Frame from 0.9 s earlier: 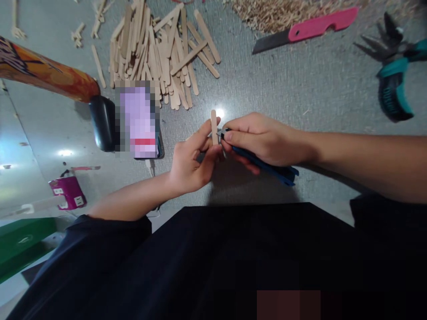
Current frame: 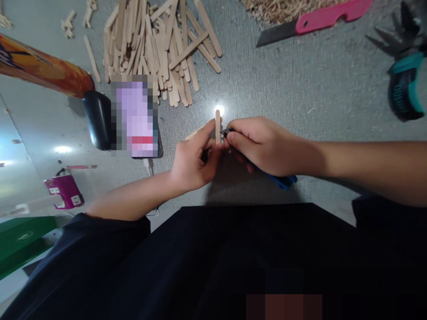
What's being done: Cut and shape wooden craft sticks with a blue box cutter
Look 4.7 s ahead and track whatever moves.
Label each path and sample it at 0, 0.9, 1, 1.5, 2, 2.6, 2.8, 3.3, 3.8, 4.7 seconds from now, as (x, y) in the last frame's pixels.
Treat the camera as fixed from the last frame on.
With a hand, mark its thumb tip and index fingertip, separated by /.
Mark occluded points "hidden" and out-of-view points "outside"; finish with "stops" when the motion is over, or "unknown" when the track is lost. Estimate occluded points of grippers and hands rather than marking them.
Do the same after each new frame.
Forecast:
blue box cutter: (259, 162) (267, 170) (267, 166) (258, 158) (260, 153) stops
left hand: (222, 149)/(227, 117) (224, 155)/(232, 121) (222, 153)/(230, 118) (223, 151)/(227, 112) (224, 151)/(235, 114) (224, 150)/(231, 113) (226, 149)/(231, 113) (228, 149)/(237, 117) (226, 147)/(230, 113) (226, 146)/(230, 114)
right hand: (225, 137)/(239, 151) (223, 141)/(243, 160) (218, 140)/(242, 158) (226, 139)/(242, 150) (221, 143)/(235, 154) (223, 141)/(233, 155) (225, 135)/(232, 150) (226, 141)/(233, 154) (223, 136)/(230, 150) (222, 137)/(230, 150)

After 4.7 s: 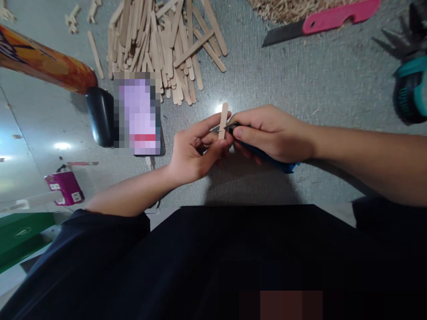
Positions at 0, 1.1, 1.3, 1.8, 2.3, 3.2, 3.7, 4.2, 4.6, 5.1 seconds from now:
blue box cutter: (262, 153) (262, 154) (263, 154) (262, 152) (261, 155) (261, 155) (267, 163) (263, 155) (262, 152) (262, 159)
left hand: (230, 146)/(234, 114) (231, 147)/(238, 118) (230, 146)/(234, 117) (231, 149)/(240, 120) (231, 149)/(235, 117) (228, 144)/(230, 118) (232, 148)/(244, 125) (230, 149)/(239, 117) (229, 146)/(240, 116) (228, 146)/(227, 115)
right hand: (226, 136)/(233, 149) (228, 136)/(235, 149) (223, 137)/(234, 148) (229, 146)/(233, 155) (229, 137)/(236, 151) (224, 135)/(233, 147) (222, 138)/(243, 150) (220, 132)/(232, 148) (221, 126)/(232, 141) (223, 134)/(239, 147)

